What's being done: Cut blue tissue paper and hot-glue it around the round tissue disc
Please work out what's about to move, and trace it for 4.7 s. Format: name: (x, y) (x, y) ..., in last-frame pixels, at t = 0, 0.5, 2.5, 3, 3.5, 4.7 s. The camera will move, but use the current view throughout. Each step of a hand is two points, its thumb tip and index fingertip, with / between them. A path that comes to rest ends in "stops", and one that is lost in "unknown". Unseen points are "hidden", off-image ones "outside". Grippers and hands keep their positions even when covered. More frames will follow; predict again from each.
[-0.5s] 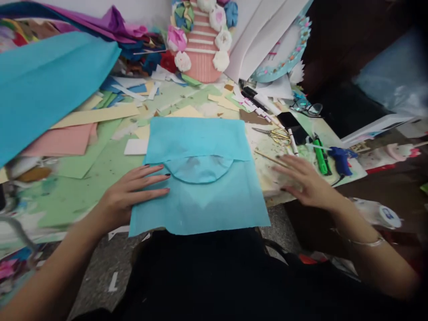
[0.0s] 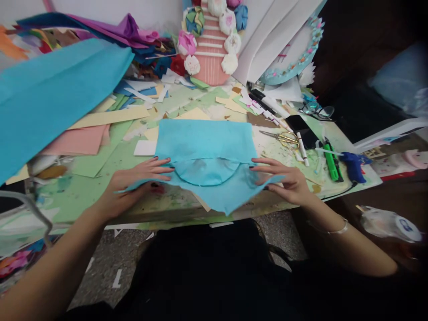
blue tissue sheet wrapped around a round disc: (205, 164) (204, 151) (206, 142) (206, 136) (207, 135) (206, 154)
right hand: (264, 187)/(255, 186) (250, 150)/(250, 155) (238, 144)/(239, 145) (248, 156)/(255, 156) (251, 143)/(249, 145) (255, 165)/(265, 172)

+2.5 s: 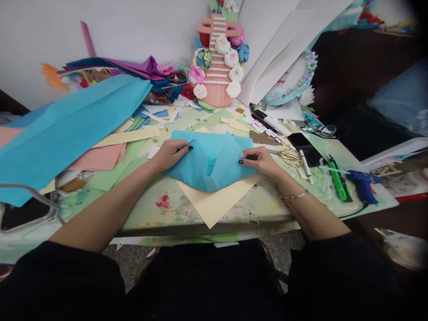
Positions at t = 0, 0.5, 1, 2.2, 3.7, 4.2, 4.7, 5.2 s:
blue tissue sheet wrapped around a round disc: (210, 160) (211, 154) (211, 154) (210, 172) (210, 171) (215, 168) (212, 173) (204, 185)
blue hot glue gun: (363, 183) (363, 183) (363, 183) (363, 183) (380, 181) outside (366, 178) (265, 182)
left hand: (191, 148)/(181, 154) (168, 156)/(155, 164) (164, 150)/(162, 158) (157, 170)/(155, 169) (231, 212)/(231, 209) (224, 186)/(228, 158) (217, 205)/(215, 209) (215, 243)/(224, 231)
right hand: (240, 163)/(242, 163) (250, 173)/(257, 174) (252, 162)/(251, 163) (257, 183)/(267, 190) (367, 190)/(381, 190) (404, 200)/outside (332, 186)/(335, 182) (267, 197)/(270, 196)

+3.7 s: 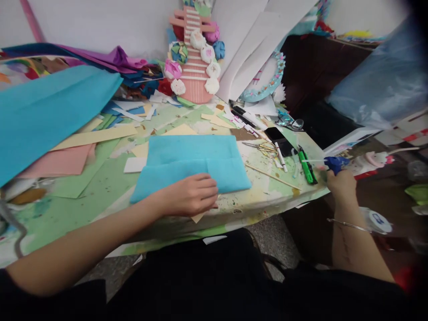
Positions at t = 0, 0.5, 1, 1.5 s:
blue tissue sheet wrapped around a round disc: (193, 166) (197, 163) (194, 167) (187, 180)
blue hot glue gun: (336, 164) (391, 162) (319, 156) (250, 167)
left hand: (215, 203)/(216, 201) (207, 179)/(209, 153) (201, 197)/(199, 202) (200, 233)/(209, 221)
right hand: (328, 173)/(338, 171) (352, 176)/(373, 172) (297, 169)/(299, 164) (245, 183)/(247, 183)

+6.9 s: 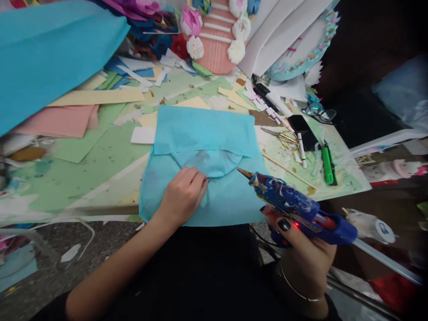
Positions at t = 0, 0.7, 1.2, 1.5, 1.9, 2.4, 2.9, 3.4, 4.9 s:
blue hot glue gun: hidden (250, 183) (262, 193) (265, 200) (264, 201) (250, 195) (225, 187) (248, 191) (199, 171)
left hand: (206, 180)/(204, 183) (189, 186)/(193, 186) (206, 178)/(204, 181) (204, 178)/(205, 183) (199, 180)/(203, 185) (201, 178)/(201, 183) (177, 193)/(180, 184) (178, 188)/(181, 176) (168, 183)/(174, 180)

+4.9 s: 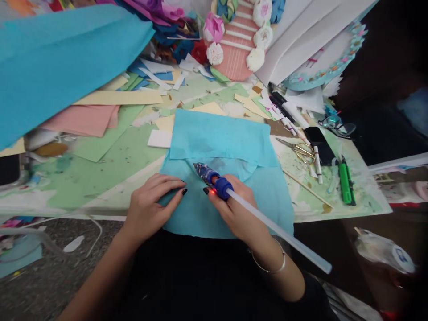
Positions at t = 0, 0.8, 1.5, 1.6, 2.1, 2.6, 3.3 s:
blue hot glue gun: (214, 181) (241, 201) (221, 185) (227, 187) (274, 194) (238, 188) (263, 182)
right hand: (210, 190)/(216, 196) (236, 211)/(245, 221) (214, 192)/(217, 196) (219, 194)/(224, 201) (260, 201)/(262, 207) (222, 197)/(225, 199) (249, 189)/(251, 196)

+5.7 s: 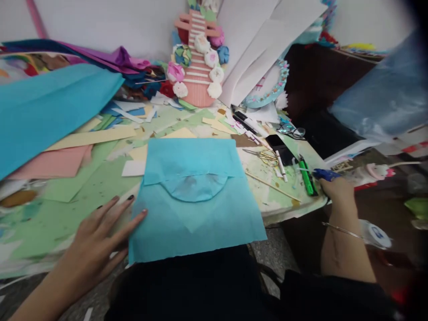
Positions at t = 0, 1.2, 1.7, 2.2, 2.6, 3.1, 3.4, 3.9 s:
blue tissue sheet wrapped around a round disc: (195, 196) (192, 173) (193, 172) (194, 171) stops
left hand: (130, 239)/(145, 215) (150, 183)/(136, 198) (150, 177)/(132, 194) (151, 178)/(142, 187) (147, 179)/(143, 188) (149, 179)/(144, 182) (150, 179)/(143, 180) (151, 178)/(137, 178)
right hand: (317, 178)/(322, 178) (241, 173)/(240, 172) (240, 166)/(242, 174) (238, 167)/(242, 175) (237, 167)/(243, 170) (237, 167)/(239, 169) (239, 165)/(242, 166) (238, 167)/(242, 167)

